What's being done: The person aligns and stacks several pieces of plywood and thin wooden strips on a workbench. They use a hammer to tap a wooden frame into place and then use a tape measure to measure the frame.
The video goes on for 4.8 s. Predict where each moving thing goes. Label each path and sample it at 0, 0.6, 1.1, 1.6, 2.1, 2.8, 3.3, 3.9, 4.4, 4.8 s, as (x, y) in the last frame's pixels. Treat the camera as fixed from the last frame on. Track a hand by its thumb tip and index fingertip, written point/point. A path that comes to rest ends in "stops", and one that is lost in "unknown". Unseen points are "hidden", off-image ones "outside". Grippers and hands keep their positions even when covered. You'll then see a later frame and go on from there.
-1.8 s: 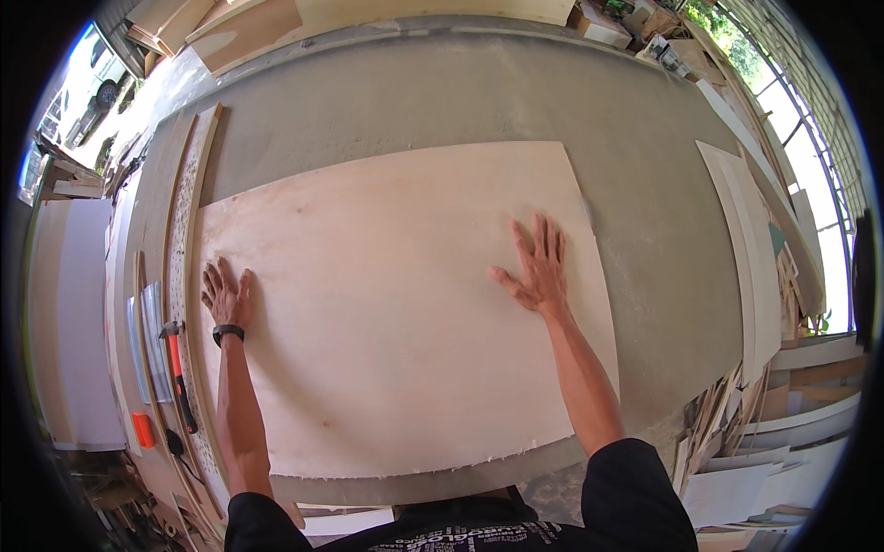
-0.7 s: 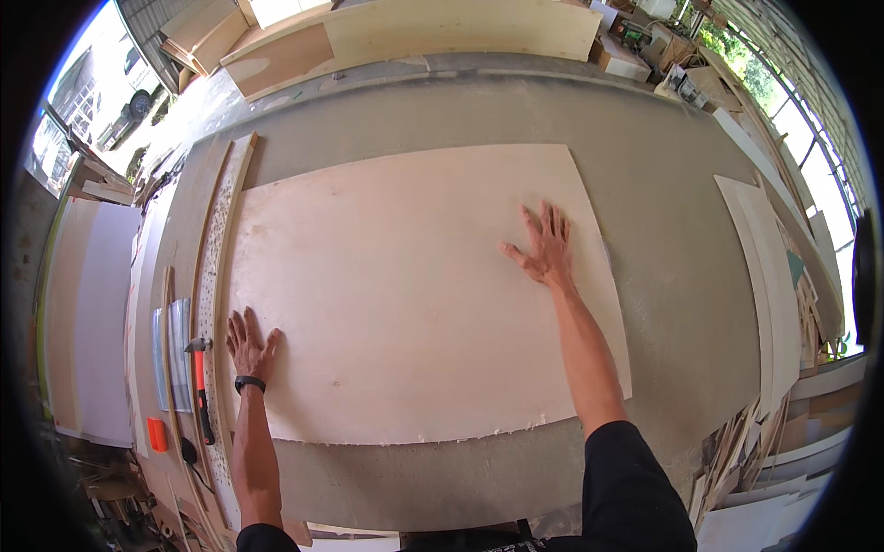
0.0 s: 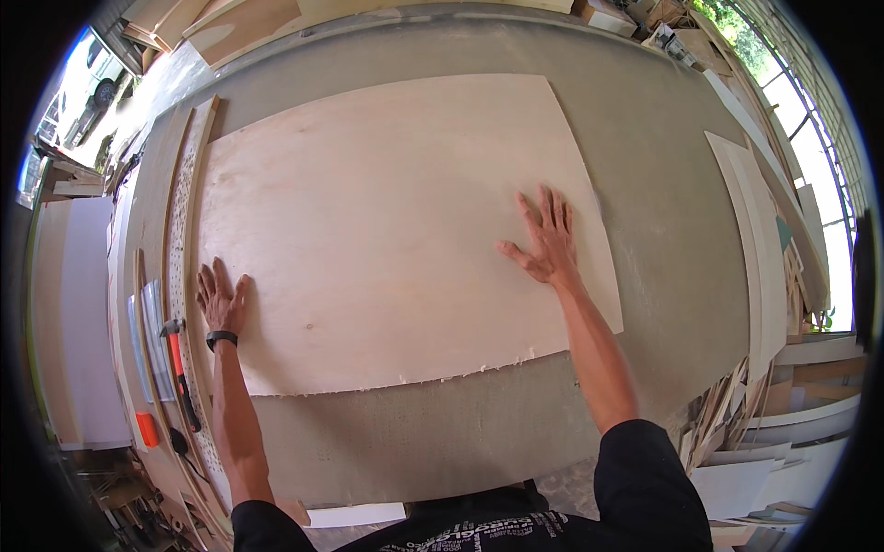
plywood sheet with a splintered edge: (399, 219) (398, 196) (393, 187) (390, 177) (393, 158) (396, 138) (389, 102) (381, 82) stops

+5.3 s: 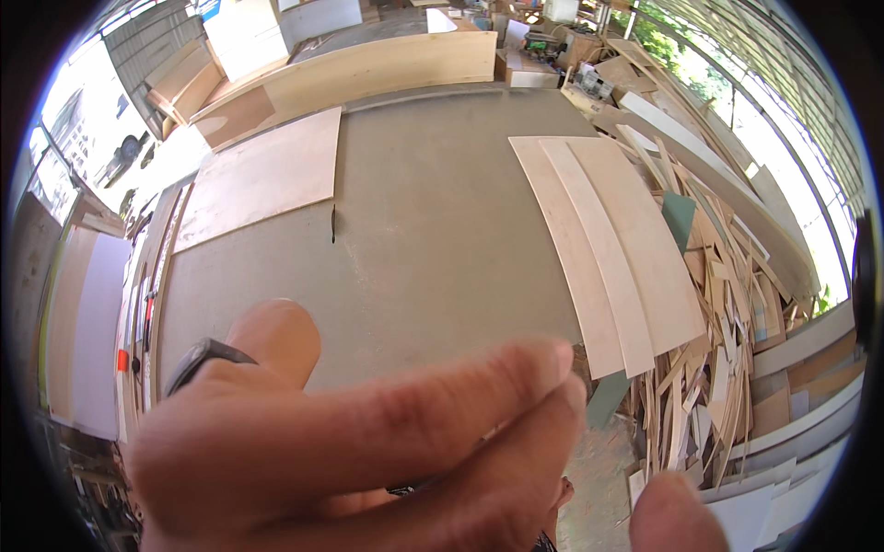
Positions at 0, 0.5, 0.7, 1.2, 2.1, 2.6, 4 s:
left hand: (533, 475)/(567, 478) (765, 363)/(783, 350) (796, 349)/(807, 340) (814, 303)/(821, 298) (651, 320)/(645, 316) (571, 391)/(562, 389) (456, 501)/(455, 504)
right hand: (566, 476)/(558, 476) (633, 409)/(625, 413) (649, 377)/(649, 379) (605, 349)/(612, 336) (653, 402)/(650, 407) (732, 313)/(727, 308) (665, 346)/(660, 347)

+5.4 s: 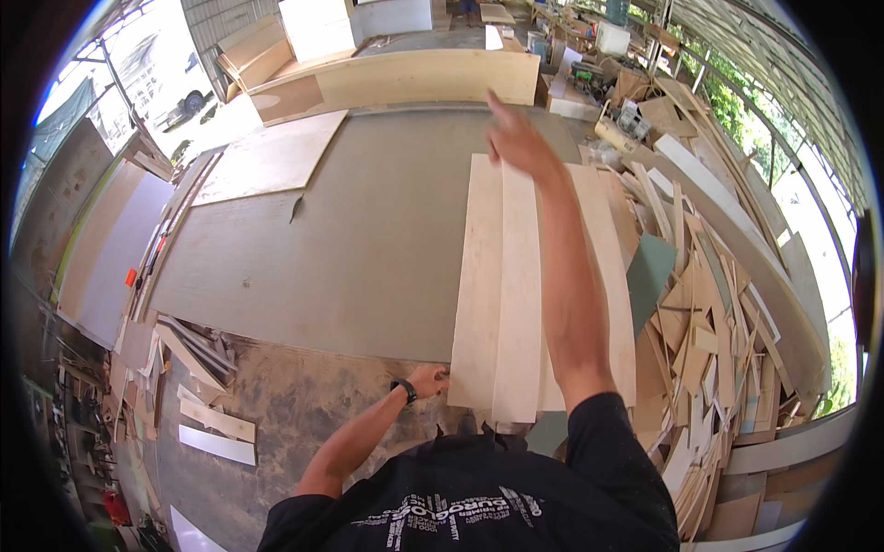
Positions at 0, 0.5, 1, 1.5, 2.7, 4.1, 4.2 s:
smooth plywood sheet: (546, 283) (546, 283) (552, 275) (567, 275) (549, 282) stops
left hand: (449, 381)/(446, 376) (437, 378)/(435, 375) (463, 375)/(455, 375) (473, 374)/(465, 376) (463, 381)/(451, 382) stops
right hand: (492, 135)/(490, 92) (692, 307)/(687, 301) (578, 336)/(586, 328) (641, 394)/(641, 392) (629, 392)/(628, 391) (626, 393)/(636, 392) (626, 393)/(636, 393)

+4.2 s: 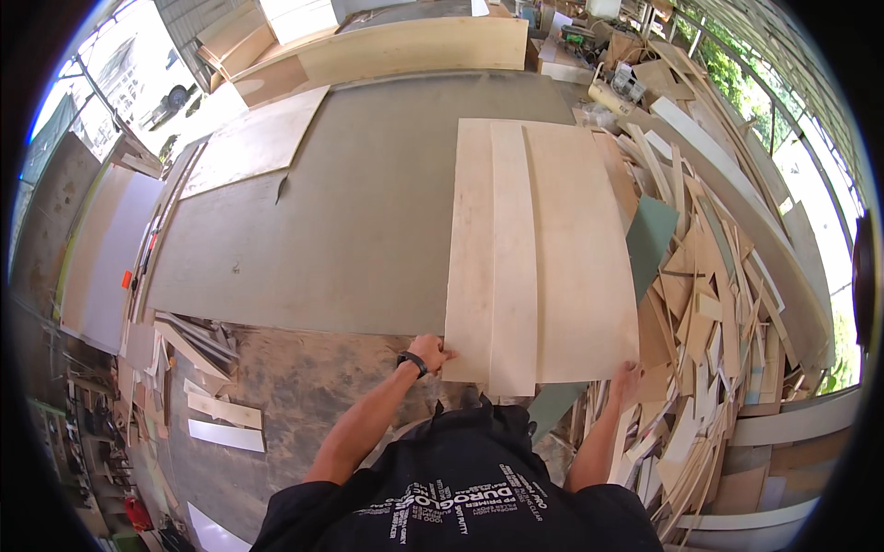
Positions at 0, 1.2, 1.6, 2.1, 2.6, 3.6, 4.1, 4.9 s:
smooth plywood sheet: (546, 250) (541, 253) (539, 251) (556, 247) (510, 267) (576, 249) stops
narrow plywood strip: (515, 253) (515, 253) (514, 256) (524, 252) (533, 260) (520, 258) (527, 236) (527, 236)
left hand: (455, 354)/(440, 358) (452, 355)/(439, 355) (450, 354)/(436, 358) (452, 355)/(441, 358) (445, 383)/(432, 383) (287, 393)/(290, 394) (252, 308)/(247, 306) (252, 291)/(239, 285)
right hand: (628, 361)/(639, 360) (622, 360)/(636, 358) (500, 350)/(538, 327) (507, 346)/(541, 317) (537, 370)/(568, 336) (504, 353)/(535, 337) (427, 228)/(433, 227) (289, 145)/(291, 149)

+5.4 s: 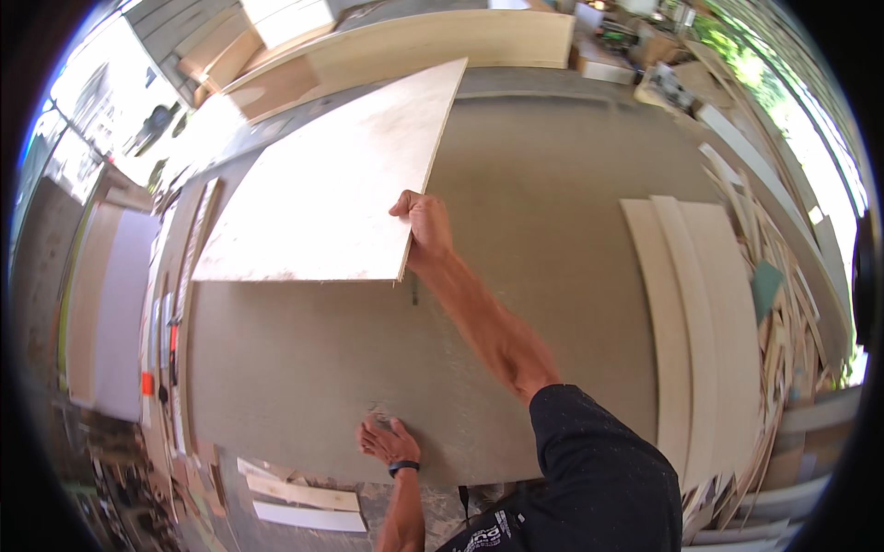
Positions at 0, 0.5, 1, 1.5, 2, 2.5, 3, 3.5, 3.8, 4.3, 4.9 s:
plywood sheet with a splintered edge: (338, 186) (638, 252) (736, 383) (687, 341) (708, 360) (704, 363) (708, 364) (704, 358) (722, 371) (734, 376) (704, 363)
narrow plywood strip: (696, 331) (696, 331) hidden hidden hidden hidden hidden hidden (678, 470) (700, 465) (734, 527)
left hand: (397, 421)/(369, 417) (400, 444)/(377, 434) (619, 493)/(608, 472) (650, 450)/(628, 436) (658, 460)/(636, 441) (640, 497)/(639, 476) (638, 492)/(636, 468) (652, 498)/(664, 479) (680, 506)/(691, 496) (707, 509)/(713, 505) (658, 504)/(666, 492)
right hand: (400, 210)/(401, 209) (713, 379)/(710, 348) (702, 472)/(705, 459) (668, 496)/(658, 495) (764, 417)/(768, 413) (754, 418)/(757, 409) (757, 419)/(759, 411) (707, 481)/(709, 475) (685, 486)/(700, 465) (691, 498)/(720, 465) outside

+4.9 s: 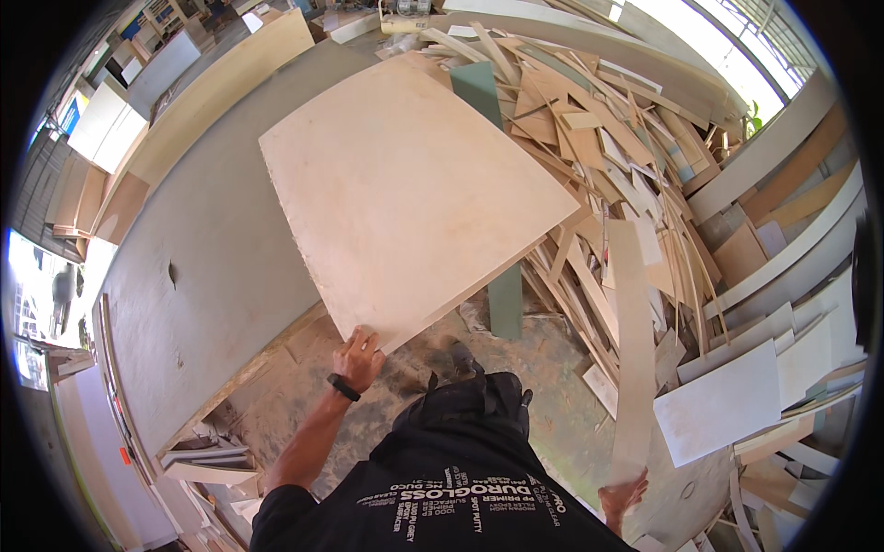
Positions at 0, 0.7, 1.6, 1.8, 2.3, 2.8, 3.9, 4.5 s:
plywood sheet with a splintered edge: (407, 196) (394, 188) (377, 189) (376, 190) (378, 189) (372, 194) (383, 195) (306, 255)
narrow plywood strip: (634, 352) (466, 148) (400, 164) stops
left hand: (379, 353)/(376, 336) (407, 353)/(361, 329) (400, 350)/(354, 333) (400, 353)/(355, 338) (397, 352)/(360, 335) (393, 354)/(370, 337) (386, 389)/(359, 365) (343, 510)/(335, 511)
right hand: (607, 489)/(647, 466) (505, 286)/(542, 243) (541, 202)/(561, 187) (545, 205)/(563, 189) (549, 204)/(563, 190) (554, 204)/(562, 188) (542, 181)/(556, 169) (288, 346)/(287, 331)

